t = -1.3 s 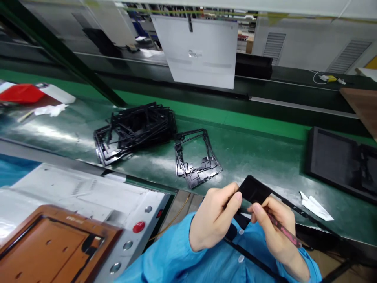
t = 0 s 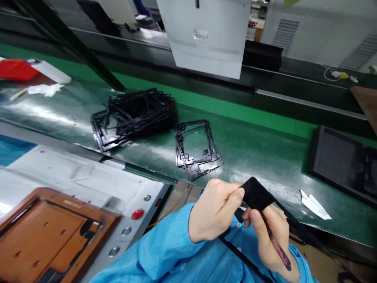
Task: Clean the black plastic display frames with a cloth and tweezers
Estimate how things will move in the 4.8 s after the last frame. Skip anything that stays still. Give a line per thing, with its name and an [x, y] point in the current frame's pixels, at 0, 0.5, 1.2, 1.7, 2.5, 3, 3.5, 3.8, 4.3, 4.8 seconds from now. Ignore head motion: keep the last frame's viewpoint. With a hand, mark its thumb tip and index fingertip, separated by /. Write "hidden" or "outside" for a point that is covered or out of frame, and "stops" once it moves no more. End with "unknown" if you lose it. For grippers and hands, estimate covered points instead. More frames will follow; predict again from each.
black plastic display frame: [277, 236] [277, 236] [278, 235] [277, 237] [272, 240] [274, 239] [270, 241] [272, 240] [278, 239] [277, 238]
pink-handled tweezers: [272, 240] [273, 240] [274, 240] [273, 241] [267, 247] [267, 246] [263, 252] [265, 250] [271, 243] [271, 243]
left hand: [244, 187]/[238, 217] [244, 189]/[235, 218] [243, 193]/[240, 219] [243, 193]/[239, 219] [241, 192]/[238, 210] [241, 192]/[237, 208] [244, 190]/[236, 212] [244, 190]/[235, 212] [246, 190]/[239, 212] [244, 191]/[239, 213]
right hand: [249, 214]/[245, 223] [250, 214]/[246, 224] [251, 214]/[246, 224] [251, 214]/[246, 224] [255, 216]/[250, 226] [254, 215]/[248, 221] [254, 221]/[249, 232] [252, 218]/[246, 224] [254, 216]/[250, 228] [253, 217]/[249, 228]

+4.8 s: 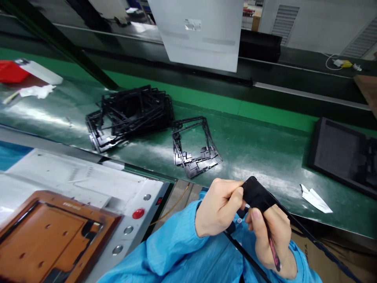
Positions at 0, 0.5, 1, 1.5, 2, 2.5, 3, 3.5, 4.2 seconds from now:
black plastic display frame: [277, 236] [278, 233] [285, 232] [287, 233] [278, 236] [277, 235] [279, 233] [280, 232] [282, 232]
pink-handled tweezers: [270, 240] [271, 237] [287, 232] [285, 237] [266, 242] [267, 243] [269, 239] [270, 238] [271, 235]
left hand: [243, 188]/[238, 211] [244, 187]/[241, 209] [246, 199]/[253, 198] [238, 183]/[247, 181] [242, 186]/[247, 190] [244, 186]/[247, 191] [244, 186]/[251, 188] stops
right hand: [252, 214]/[248, 226] [254, 210]/[249, 223] [266, 202]/[260, 226] [266, 204]/[259, 224] [255, 210]/[250, 224] [258, 212]/[251, 222] [258, 208]/[252, 222] [258, 207]/[251, 219] [260, 204]/[254, 218]

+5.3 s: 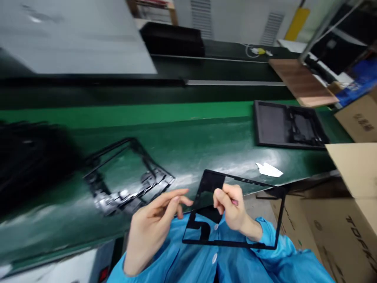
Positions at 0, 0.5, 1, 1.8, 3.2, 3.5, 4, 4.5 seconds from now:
black plastic display frame: [236, 212] [231, 201] [218, 173] stops
pink-handled tweezers: [233, 202] [237, 200] [275, 178] [231, 181] [226, 188] [231, 190] [229, 186] [212, 196]
white cleaning cloth: [269, 170] [269, 170] [263, 174] [204, 186] [199, 193] [194, 197] [200, 204] [203, 209]
left hand: [182, 195]/[185, 192] [201, 189]/[198, 194] [188, 179]/[179, 172] [179, 181]/[189, 183] [182, 190]/[186, 193] [186, 187]/[195, 188] [191, 224]/[208, 203] [201, 202]/[208, 197]
right hand: [217, 189]/[216, 209] [231, 190]/[227, 198] [267, 172]/[267, 178] [223, 183]/[222, 193] [221, 185]/[217, 197] [228, 189]/[211, 195] [225, 188]/[218, 190] [213, 198]/[216, 197]

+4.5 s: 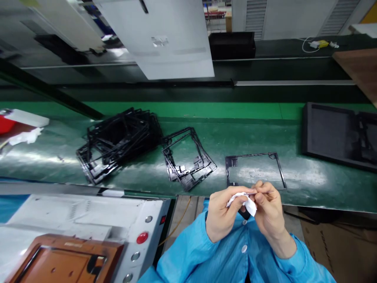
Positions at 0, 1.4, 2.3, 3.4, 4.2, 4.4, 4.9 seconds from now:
pink-handled tweezers: [253, 193] [242, 162] [233, 158] [233, 167] [233, 166] [231, 161] [233, 167]
white cleaning cloth: [246, 202] [237, 163] [226, 159] [227, 169] [227, 168] [226, 163] [227, 169]
left hand: [245, 195]/[251, 193] [246, 209]/[233, 175] [242, 202]/[230, 173] [238, 197]/[224, 159] stops
right hand: [255, 196]/[256, 196] [239, 162]/[238, 163] [230, 159]/[229, 163] [230, 168]/[232, 173] [230, 165]/[232, 171] [229, 160]/[232, 166] [231, 165]/[232, 172]

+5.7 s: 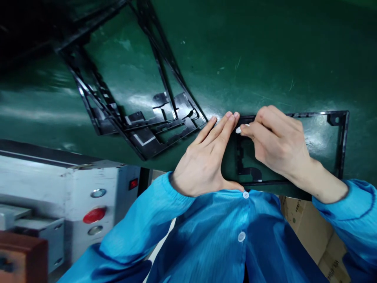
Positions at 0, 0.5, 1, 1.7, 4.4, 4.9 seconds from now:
pink-handled tweezers: [252, 128] [253, 127] [253, 126] [256, 156] hidden hidden
white cleaning cloth: [240, 130] [240, 129] [240, 127] [242, 157] hidden hidden
left hand: [251, 188]/[241, 118] [251, 185]/[241, 118] [251, 186]/[242, 118] [249, 188]/[240, 119] [263, 236]/[250, 216] [264, 235]/[251, 216]
right hand: [251, 126]/[249, 140] [252, 125]/[250, 138] [253, 121]/[250, 134] [249, 153]/[249, 163] unknown

